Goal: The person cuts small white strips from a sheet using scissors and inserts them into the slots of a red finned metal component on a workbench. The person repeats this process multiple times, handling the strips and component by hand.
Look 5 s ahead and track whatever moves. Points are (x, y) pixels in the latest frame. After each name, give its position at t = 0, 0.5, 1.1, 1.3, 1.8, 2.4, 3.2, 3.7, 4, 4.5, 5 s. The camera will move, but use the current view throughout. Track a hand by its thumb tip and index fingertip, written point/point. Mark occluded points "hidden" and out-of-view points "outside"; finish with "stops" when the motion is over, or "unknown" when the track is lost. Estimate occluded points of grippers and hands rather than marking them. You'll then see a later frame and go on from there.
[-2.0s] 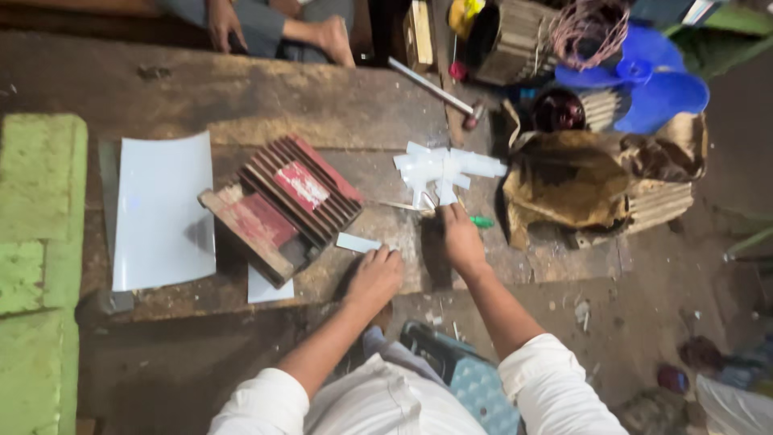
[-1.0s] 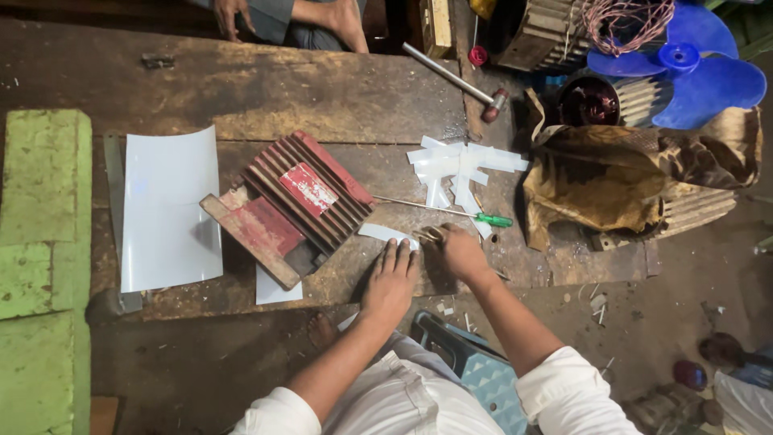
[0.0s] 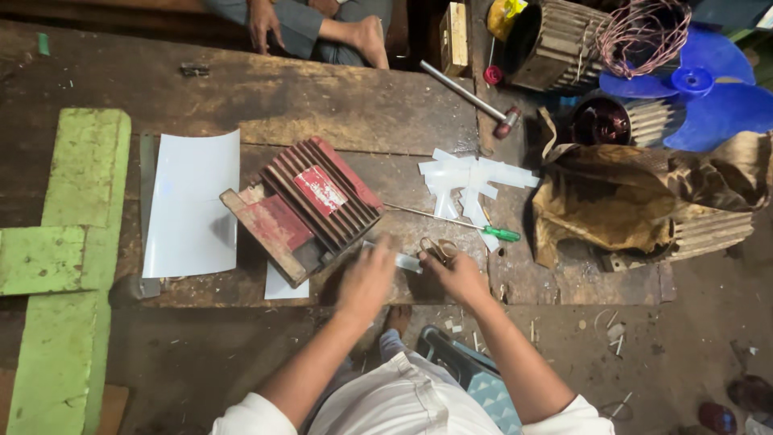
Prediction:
brass-handled scissors: (442, 254) (421, 277) (459, 258) (463, 259) (495, 254) (514, 257) (450, 248) (437, 250) (440, 274) (487, 257) (465, 245)
white insulation strip: (401, 260) (390, 265) (423, 256) (444, 238) (452, 272) (476, 242) (411, 226) (396, 236) (395, 238) (420, 252) (480, 263)
left hand: (383, 269)/(391, 246) (391, 255)/(392, 248) (420, 249)/(412, 244) (429, 232)/(428, 223) (458, 243)/(454, 236) (471, 243)/(467, 232) (431, 263)/(439, 241) (407, 276)/(420, 252) (412, 272)/(418, 257) (468, 269)/(470, 261) (471, 256)/(467, 246)
right hand: (423, 259)/(429, 267) (407, 284)/(404, 262) (436, 249)/(434, 245) (441, 249)/(445, 234) (461, 249)/(467, 247) (478, 247)/(482, 244) (444, 247)/(457, 233) (424, 250)/(439, 253) (435, 257)/(433, 248) (477, 258)/(497, 241) (477, 274)/(490, 255)

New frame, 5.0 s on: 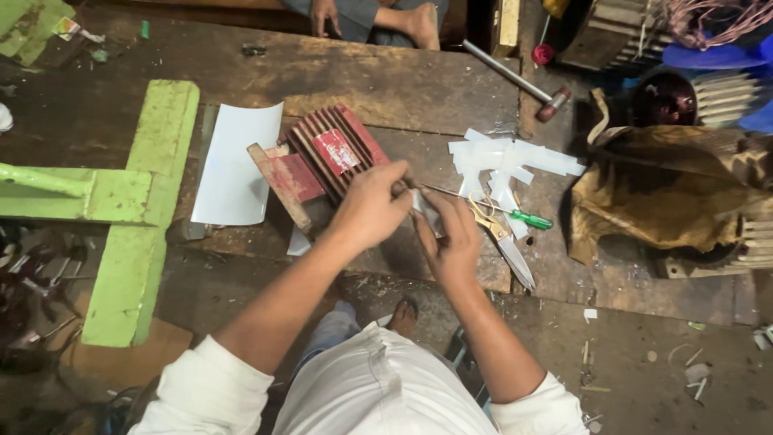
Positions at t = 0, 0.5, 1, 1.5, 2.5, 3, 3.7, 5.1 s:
red finned motor housing: (319, 162) (328, 171) (331, 174) (331, 178) (324, 182) (337, 192) (360, 203) (319, 197)
white insulation strip: (418, 202) (383, 200) (372, 193) (365, 203) hidden hidden hidden hidden
left hand: (409, 194)/(406, 184) (315, 131)/(293, 127) (313, 126)/(294, 119) (306, 140)/(292, 132) (296, 162)/(292, 143) (207, 160)/(206, 148) (204, 154)/(211, 152) (157, 144)/(161, 122)
right hand: (415, 215)/(426, 192) (384, 205)/(387, 194) (369, 194)/(371, 187) (364, 211)/(370, 201) (354, 213)/(359, 205) (336, 197)/(345, 185) (289, 169)/(301, 166) (319, 187)/(327, 184)

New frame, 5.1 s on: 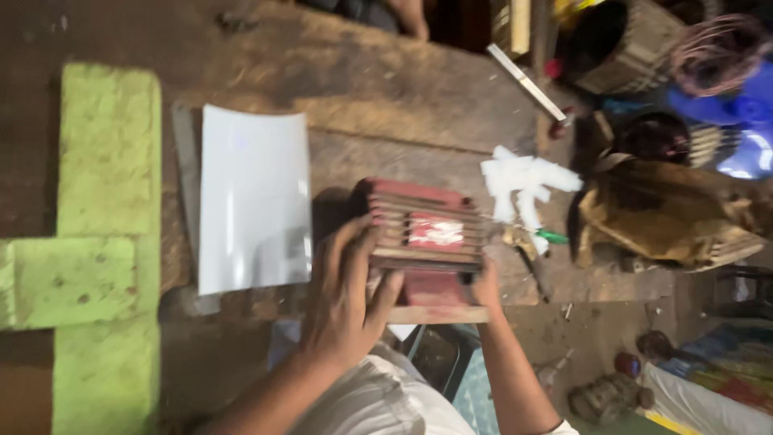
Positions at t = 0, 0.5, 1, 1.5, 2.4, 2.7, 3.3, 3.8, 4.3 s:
red finned motor housing: (425, 248) (482, 244) (482, 256) (430, 278) stops
white insulation strip: hidden (559, 190) (564, 212) (583, 327) (637, 370) (635, 406) (565, 364) (536, 347) (516, 352)
left hand: (395, 278)/(378, 235) (555, 303)/(530, 294) (510, 285)/(505, 277) (609, 341)/(596, 315) (643, 385)/(636, 370) (674, 402)/(652, 382) (605, 402)/(607, 377) (540, 375)/(546, 365) (503, 369)/(513, 359)
right hand: (457, 250)/(459, 243) (546, 192)/(560, 173) (572, 180)/(570, 175) (618, 303)/(624, 293) (630, 371)/(634, 366) (641, 370)/(652, 364) (570, 333)/(565, 322) (531, 335)/(539, 330) (511, 345)/(521, 343)

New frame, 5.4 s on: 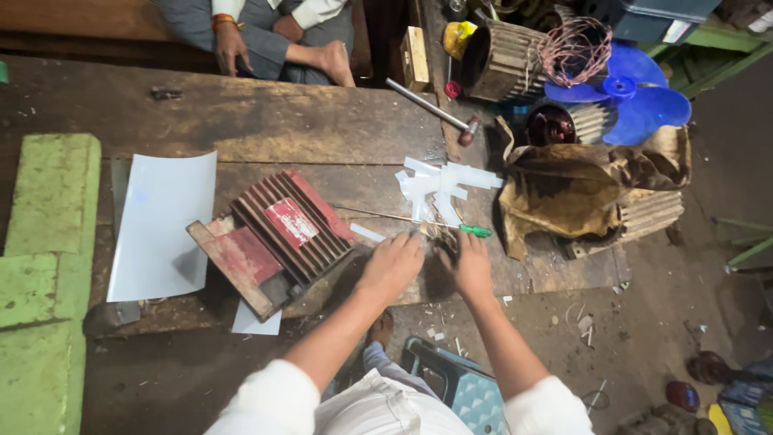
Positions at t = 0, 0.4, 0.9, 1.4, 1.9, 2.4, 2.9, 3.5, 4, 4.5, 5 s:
red finned motor housing: (273, 239) (273, 239) (273, 239) (273, 239) (273, 239) (273, 239) (273, 239) (273, 239) (273, 239) (273, 239) (310, 237)
brass-handled scissors: (446, 240) (422, 253) (421, 250) (431, 263) (441, 266) (451, 250) (410, 257) (418, 261) (430, 229) (437, 240) (437, 240)
white insulation strip: (368, 233) (372, 254) (379, 247) (380, 246) (423, 257) (430, 235) (375, 247) (376, 251) (398, 257) (425, 264) (383, 273)
left hand: (412, 257)/(414, 252) (400, 281)/(406, 255) (398, 278)/(406, 247) (407, 276)/(407, 257) (430, 292)/(440, 287) (425, 234)/(420, 226) (395, 272)/(401, 251) (393, 277)/(400, 256) (417, 255)/(425, 244) (416, 258)/(412, 248) (309, 261)/(300, 246)
right hand: (438, 249)/(454, 228) (420, 255)/(425, 241) (413, 252)/(419, 242) (426, 255)/(421, 242) (424, 247)/(422, 253) (435, 244)/(435, 237) (410, 254)/(415, 240) (415, 257)/(410, 245) (435, 236)/(454, 217) (420, 271)/(429, 252) (383, 278)/(383, 268)

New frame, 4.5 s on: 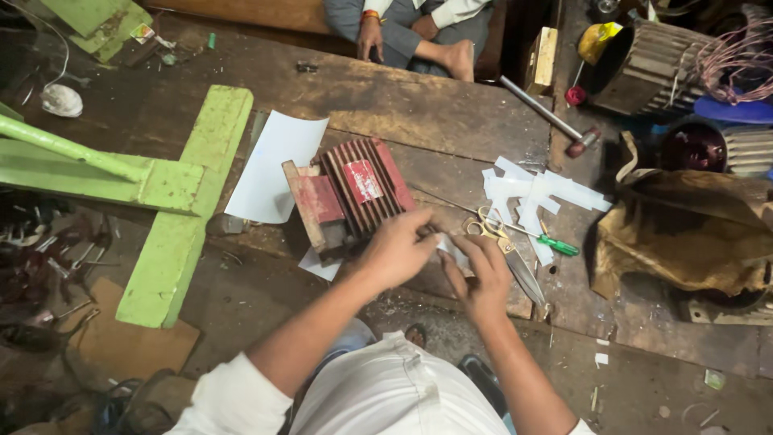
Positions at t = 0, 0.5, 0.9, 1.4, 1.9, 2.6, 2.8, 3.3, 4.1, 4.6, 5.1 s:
red finned motor housing: (349, 196) (348, 198) (356, 195) (356, 196) (355, 198) (348, 197) (344, 196) (337, 196) (343, 193) (330, 187) (340, 188)
white insulation strip: (449, 248) (417, 254) (393, 241) (392, 243) (391, 245) (381, 241) hidden hidden hidden hidden hidden
small white sheet piece: (319, 265) (319, 265) (319, 265) (319, 265) (319, 265) (319, 265) (319, 265) (319, 265) (315, 297) (604, 190) (601, 185)
left hand: (440, 237)/(439, 226) (325, 204)/(328, 193) (348, 208)/(345, 198) (350, 207)/(345, 200) (348, 208)/(344, 199) (328, 200)/(330, 192) (267, 136)/(293, 147) (302, 150)/(321, 170) (315, 191)/(270, 166) (290, 182)/(261, 141) (297, 177)/(266, 141)
right hand: (444, 255)/(456, 234) (415, 259)/(419, 249) (387, 238)/(390, 233) (385, 238)/(388, 235) (386, 250)/(395, 245) (379, 247)/(381, 241) (381, 254)/(378, 239) (369, 263)/(367, 243) (327, 295)/(332, 312) (548, 212)/(542, 217) (522, 207)/(528, 200)

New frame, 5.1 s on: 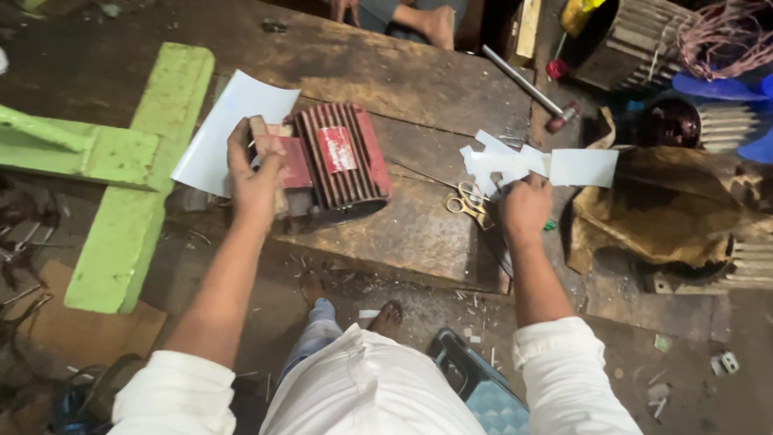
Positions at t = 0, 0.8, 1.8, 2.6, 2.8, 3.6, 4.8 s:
red finned motor housing: (322, 163) (307, 150) stops
brass-handled scissors: (478, 214) (478, 214) (478, 214) (478, 214) (478, 214) (478, 214) (461, 220)
white insulation strip: (513, 179) (415, 263) (355, 254) (357, 236) (350, 239) (359, 233) (390, 195)
left hand: (278, 151)/(243, 110) (407, 264)/(409, 251) (341, 233)/(350, 223) (316, 249)/(330, 228) (327, 239)/(335, 231) (339, 231)/(344, 223) (404, 228)/(414, 211)
right hand: (508, 184)/(514, 178) (426, 275)/(430, 265) (388, 228)/(393, 220) (385, 235)/(397, 223) (375, 240)/(382, 240) (371, 232)/(378, 238) (442, 212)/(452, 206)

